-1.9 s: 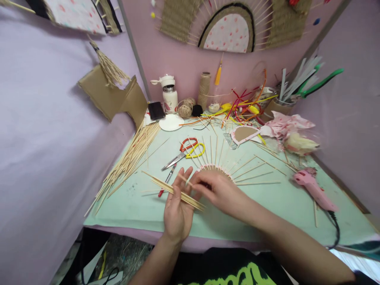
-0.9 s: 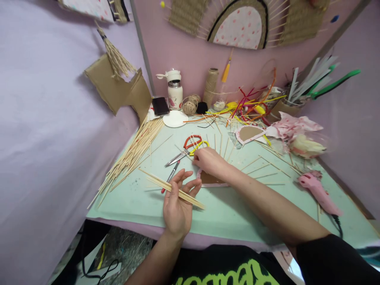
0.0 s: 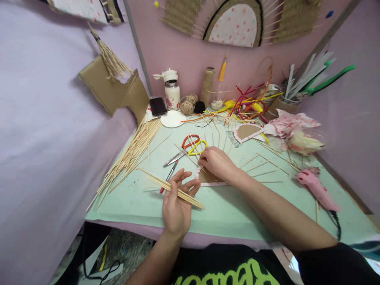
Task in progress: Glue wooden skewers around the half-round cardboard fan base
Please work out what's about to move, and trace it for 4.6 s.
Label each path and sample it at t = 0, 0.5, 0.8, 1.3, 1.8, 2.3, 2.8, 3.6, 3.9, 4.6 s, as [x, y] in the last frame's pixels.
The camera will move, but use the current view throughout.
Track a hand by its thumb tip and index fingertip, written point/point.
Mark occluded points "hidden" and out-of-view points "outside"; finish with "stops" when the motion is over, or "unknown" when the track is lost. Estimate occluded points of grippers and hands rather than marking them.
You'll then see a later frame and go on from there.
right hand: [201, 159]/[202, 164] [203, 159]/[203, 165] [202, 159]/[203, 165] [202, 159]/[203, 165] [203, 158]/[204, 164] [199, 163]/[200, 168] [199, 164]/[200, 169] [198, 162]/[200, 166] [197, 185]/[196, 188] [201, 184]/[204, 190]

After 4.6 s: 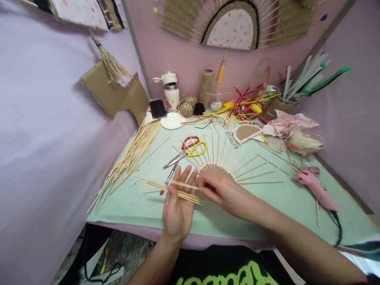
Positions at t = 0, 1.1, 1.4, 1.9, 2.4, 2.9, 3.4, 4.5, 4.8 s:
bunch of wooden skewers: [170, 191] [169, 192] [169, 192] [168, 197] [164, 202] [163, 203] [162, 205] stops
wooden skewer: [185, 185] [182, 162] stops
wooden skewer: hidden hidden hidden hidden hidden [168, 171] [179, 171] stops
left hand: [171, 182]/[179, 167] [167, 182]/[177, 170] [167, 182]/[176, 170] [165, 186]/[175, 172] [162, 195]/[171, 175] [155, 194]/[165, 174] [153, 196]/[162, 177] stops
right hand: [200, 185]/[204, 191] [197, 169]/[195, 171] [202, 163]/[202, 166] [198, 202]/[198, 205] [192, 207]/[195, 213] [200, 184]/[200, 191] [204, 175]/[204, 182] [205, 176]/[205, 181] [200, 186]/[201, 189]

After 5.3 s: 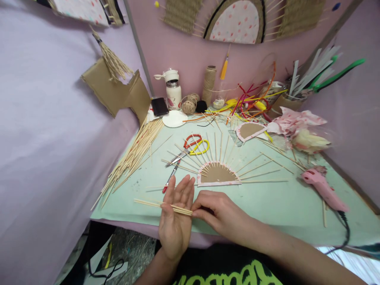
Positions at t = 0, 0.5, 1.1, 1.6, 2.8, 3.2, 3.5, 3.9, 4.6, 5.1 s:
bunch of wooden skewers: [166, 207] [157, 210] [156, 211] [154, 215] [162, 206] hidden hidden hidden hidden hidden
wooden skewer: hidden [180, 168] [179, 174] stops
wooden skewer: hidden hidden hidden hidden hidden [184, 168] [176, 180] stops
wooden skewer: hidden hidden hidden hidden hidden [153, 213] [150, 216] [148, 218] [150, 224] [183, 217]
left hand: [162, 200]/[173, 178] [148, 202]/[160, 181] [148, 202]/[159, 182] [147, 207]/[161, 186] [156, 200]/[168, 181] [147, 205]/[158, 185] [145, 211]/[155, 190] [144, 212]/[155, 192] [147, 220]/[164, 194] [178, 218]/[183, 195]
right hand: [192, 213]/[194, 219] [198, 172]/[199, 177] [194, 175]/[196, 178] [190, 209]/[189, 209] [190, 206]/[194, 214] [204, 176]/[201, 179] [197, 177]/[197, 182] [195, 178]/[196, 184] [188, 212]/[186, 207] [198, 222]/[196, 227]

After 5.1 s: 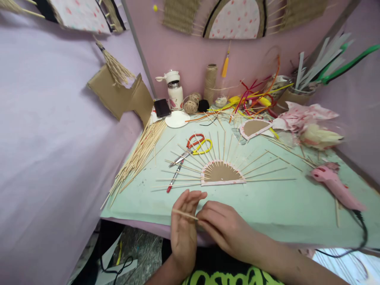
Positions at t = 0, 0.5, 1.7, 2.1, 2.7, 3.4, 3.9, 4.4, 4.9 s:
wooden skewer: [186, 215] [240, 156] [230, 144] [230, 144] [234, 142] [264, 134] [265, 133] [266, 131] [252, 146]
left hand: [181, 216]/[186, 195] [178, 196]/[182, 188] [197, 184]/[192, 166] [199, 185]/[192, 166] [208, 175]/[201, 159] [215, 171]/[208, 155] [215, 170]/[208, 156] [214, 170]/[208, 156] [224, 189]/[225, 179]
right hand: [202, 220]/[199, 226] [235, 182]/[234, 181] [229, 171]/[227, 170] [230, 171]/[228, 170] [235, 171]/[233, 169] [250, 165]/[250, 163] [251, 164]/[252, 163] [252, 164]/[252, 163] [251, 166]/[249, 164]

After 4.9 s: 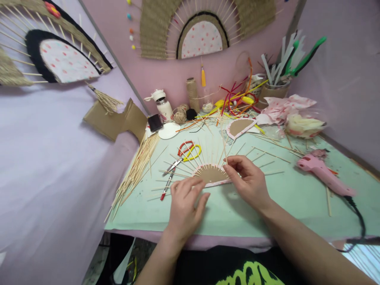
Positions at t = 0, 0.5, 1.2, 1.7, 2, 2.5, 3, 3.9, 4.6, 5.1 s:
wooden skewer: [224, 148] [190, 199] [177, 205] [176, 207] [174, 209] [194, 169] [183, 168] [183, 169] hidden hidden
left hand: [205, 191]/[206, 182] [191, 199]/[197, 200] [185, 210]/[188, 212] [184, 209]/[188, 213] [182, 208]/[185, 215] [180, 201]/[183, 195] [188, 201]/[189, 193] [186, 202]/[189, 195] [184, 187]/[187, 180] [202, 180]/[198, 170]
right hand: [225, 167]/[224, 165] [203, 207]/[208, 208] [200, 214]/[203, 218] [201, 215]/[201, 218] [201, 214]/[201, 217] [210, 178]/[210, 181] [195, 173]/[195, 177] [196, 175]/[196, 179] [204, 167]/[202, 170] [206, 158]/[204, 160]

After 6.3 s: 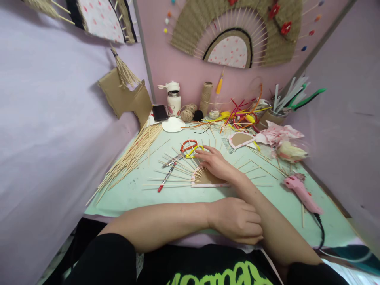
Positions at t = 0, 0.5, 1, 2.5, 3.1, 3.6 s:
left hand: [265, 241]/[248, 233] [265, 241]/[248, 232] [264, 241]/[247, 231] [216, 188]/[214, 179] stops
right hand: [201, 162]/[193, 156] [200, 165]/[193, 159] [200, 165]/[194, 159] [204, 161]/[198, 159] stops

